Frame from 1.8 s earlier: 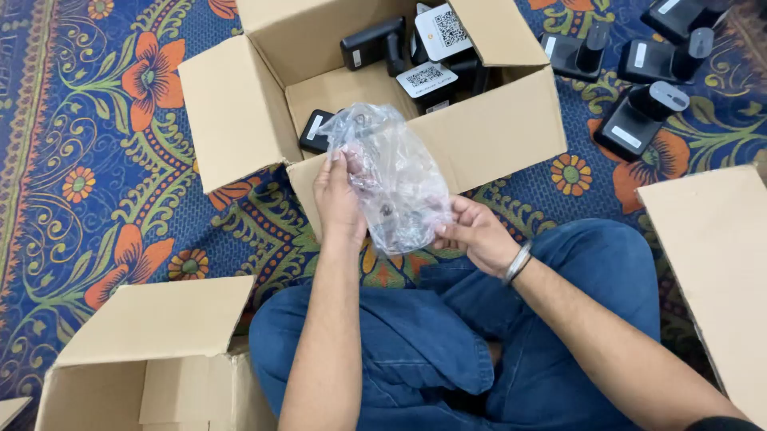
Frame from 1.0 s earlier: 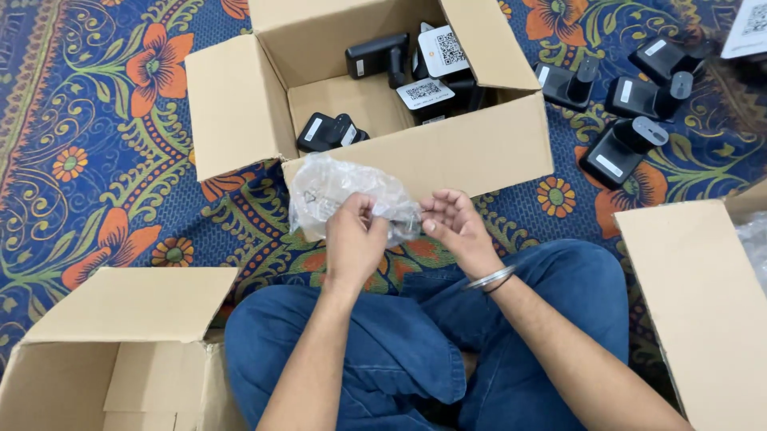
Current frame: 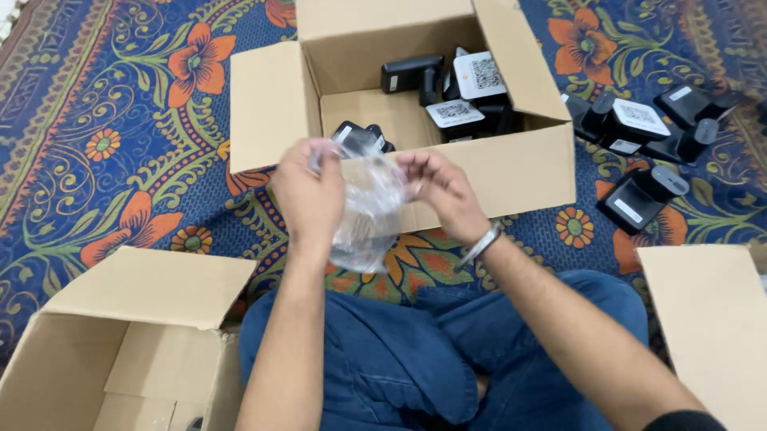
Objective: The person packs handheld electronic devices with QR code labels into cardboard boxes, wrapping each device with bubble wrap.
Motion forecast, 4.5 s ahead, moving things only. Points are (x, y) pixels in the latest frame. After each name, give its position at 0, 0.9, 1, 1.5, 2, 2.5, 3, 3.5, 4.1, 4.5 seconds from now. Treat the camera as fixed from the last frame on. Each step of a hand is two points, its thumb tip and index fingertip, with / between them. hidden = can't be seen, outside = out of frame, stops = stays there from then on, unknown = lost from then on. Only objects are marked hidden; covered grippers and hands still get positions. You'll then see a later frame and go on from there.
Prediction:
clear plastic bag: (363, 210) (293, 183) (289, 186) (383, 259) (405, 252) (409, 269) (431, 250) (442, 236) (422, 242) (430, 216)
black QR code device: (360, 139) (353, 137) (353, 108) (467, 266) (453, 275) (459, 271) (506, 269) (447, 289) (467, 276) (457, 261)
left hand: (336, 158)/(336, 151) (262, 131)/(258, 132) (275, 138)/(268, 140) (416, 240)/(388, 238) (399, 195)/(395, 201) (406, 250)/(380, 248) (392, 198)/(375, 207) (424, 234)/(421, 231) (427, 211)/(410, 241) (432, 211)/(429, 221)
right hand: (410, 187)/(402, 167) (369, 150)/(367, 131) (364, 126)/(371, 108) (471, 261)/(481, 244) (456, 261)/(478, 250) (467, 301)/(479, 245) (507, 271)/(511, 260) (484, 283)/(456, 269) (498, 255)/(475, 254) (480, 249)/(475, 252)

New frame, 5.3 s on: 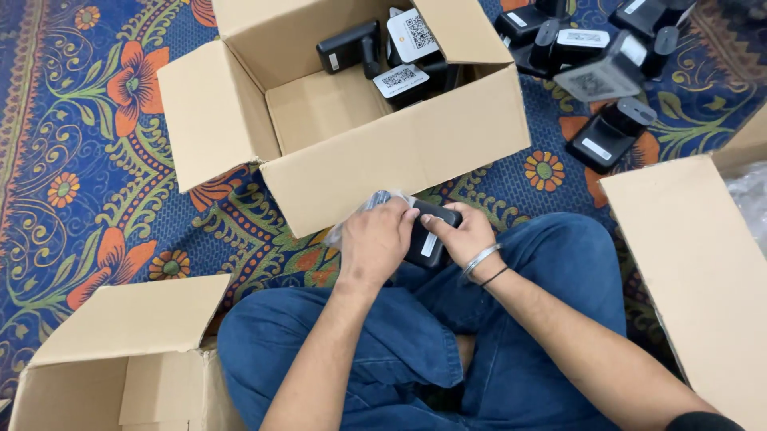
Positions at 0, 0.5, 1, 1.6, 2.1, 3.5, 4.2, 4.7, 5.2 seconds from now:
clear plastic bag: (366, 213) (379, 183) (394, 192) (375, 219) (414, 218) (413, 210) (396, 223) (400, 225) (403, 230)
black QR code device: (419, 230) (422, 204) (424, 213) (410, 223) (417, 221) (413, 221) (402, 234) stops
left hand: (415, 212)/(404, 216) (400, 206)/(380, 196) (398, 215)/(392, 213) (427, 225)/(429, 219) (386, 203)/(393, 210) (393, 231)/(387, 221) (378, 217)/(369, 201) (396, 240)/(394, 234) (384, 212)/(381, 244)
right hand: (425, 219)/(436, 220) (448, 201)/(443, 210) (444, 205)/(441, 211) (431, 230)/(451, 193) (447, 195)/(442, 204) (439, 253)/(438, 181) (412, 220)/(398, 187) (426, 234)/(422, 229) (415, 225)/(440, 196)

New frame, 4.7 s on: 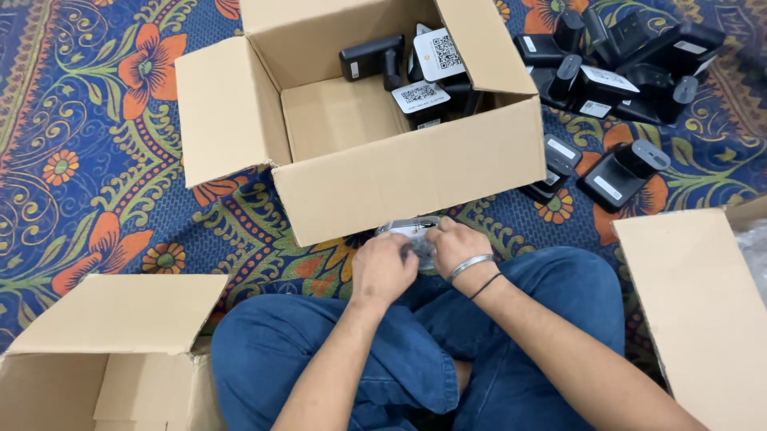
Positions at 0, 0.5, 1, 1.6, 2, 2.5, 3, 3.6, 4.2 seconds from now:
clear plastic bag: (412, 237) (415, 242) (383, 285) outside outside outside outside outside hidden
black QR code device: (413, 239) (416, 242) (381, 288) outside outside outside outside outside hidden
left hand: (406, 252)/(405, 245) (397, 222)/(390, 253) (329, 278)/(376, 311) outside outside outside outside (190, 167)/(200, 169) outside
right hand: (436, 248)/(433, 242) (425, 237)/(453, 210) (419, 312)/(401, 291) (86, 417)/(85, 389) outside/(51, 400) outside/(85, 429) (119, 415)/(88, 421) (256, 181)/(253, 180) outside

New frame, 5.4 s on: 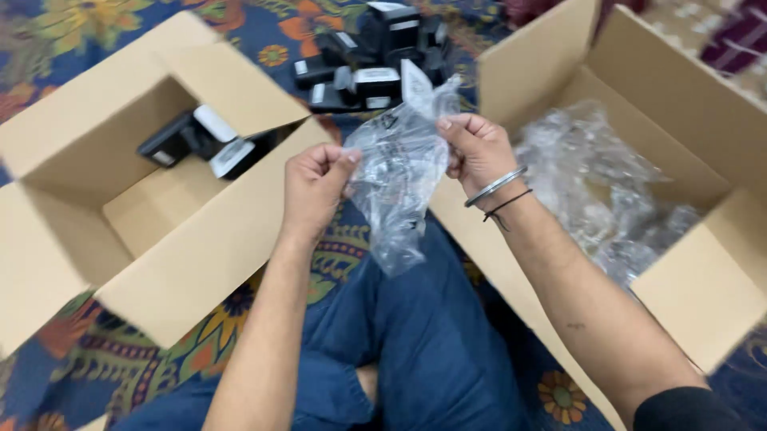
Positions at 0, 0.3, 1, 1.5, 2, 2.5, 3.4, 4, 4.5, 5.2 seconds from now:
clear plastic bag: (399, 174) (178, 230) (116, 275) (104, 205) (184, 203) (154, 240) (154, 294) (163, 325) (189, 250) (293, 327)
black QR code device: (215, 125) (215, 125) (215, 125) (215, 125) (260, 119) (167, 172) (285, 302) (260, 290) (249, 263) (277, 324)
left hand: (355, 154)/(358, 166) (128, 254)/(141, 262) (192, 285)/(103, 262) (78, 212)/(72, 201) (141, 213)/(139, 206) (102, 220)/(111, 230) (168, 259)/(188, 263) (200, 270)/(214, 266) (253, 293)/(254, 289) (237, 310)/(227, 293)
right hand: (449, 126)/(446, 133) (278, 222)/(261, 208) (212, 230)/(207, 225) (215, 147)/(218, 122) (260, 119)/(265, 132) (206, 183)/(200, 171) (296, 284)/(285, 280) (287, 266)/(271, 284) (283, 258)/(279, 265) (290, 276)/(288, 272)

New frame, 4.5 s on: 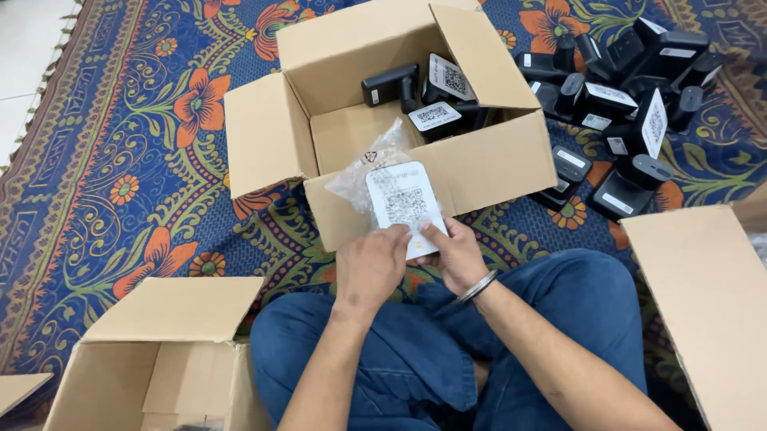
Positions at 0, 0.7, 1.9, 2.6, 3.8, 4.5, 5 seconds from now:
clear plastic bag: (374, 177) (424, 283) (416, 260) (413, 264) outside outside (119, 429)
black QR code device: (405, 210) (419, 274) (415, 268) (419, 269) outside outside outside
left hand: (407, 234)/(405, 232) (386, 243)/(384, 226) (400, 266)/(403, 258) (413, 277)/(410, 264) outside outside outside
right hand: (431, 219)/(422, 223) (441, 235)/(440, 231) (445, 250)/(436, 244) (435, 251)/(449, 261) outside/(84, 393) outside/(148, 413) (87, 415)/(146, 377)

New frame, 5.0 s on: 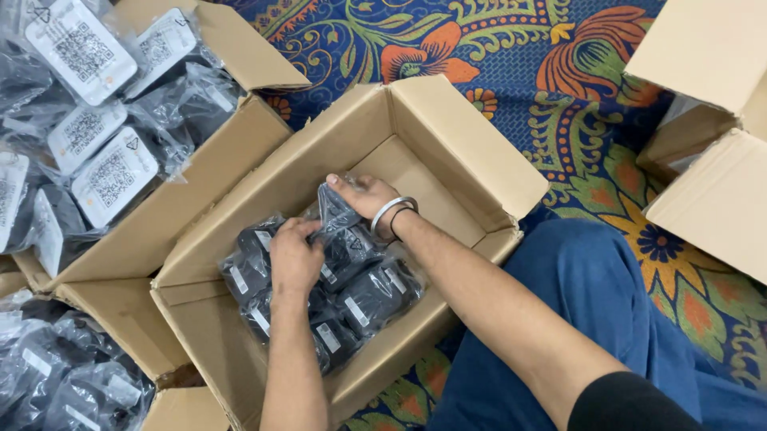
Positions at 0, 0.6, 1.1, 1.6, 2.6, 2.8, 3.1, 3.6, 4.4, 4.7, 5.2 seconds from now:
clear plastic bag: (338, 210) (319, 204) (320, 194) (312, 199) (338, 203) hidden hidden hidden hidden hidden hidden
black QR code device: (338, 212) (319, 206) (320, 198) (312, 201) (338, 206) hidden hidden hidden hidden hidden hidden
left hand: (319, 240)/(317, 222) (322, 246)/(298, 240) (322, 240)/(299, 217) (329, 238)/(297, 221) (436, 208)/(434, 201) outside outside outside outside outside outside
right hand: (328, 178)/(364, 179) (342, 211)/(349, 199) (339, 202)/(346, 186) (320, 221)/(337, 190) (462, 215)/(458, 185) outside outside outside outside outside outside

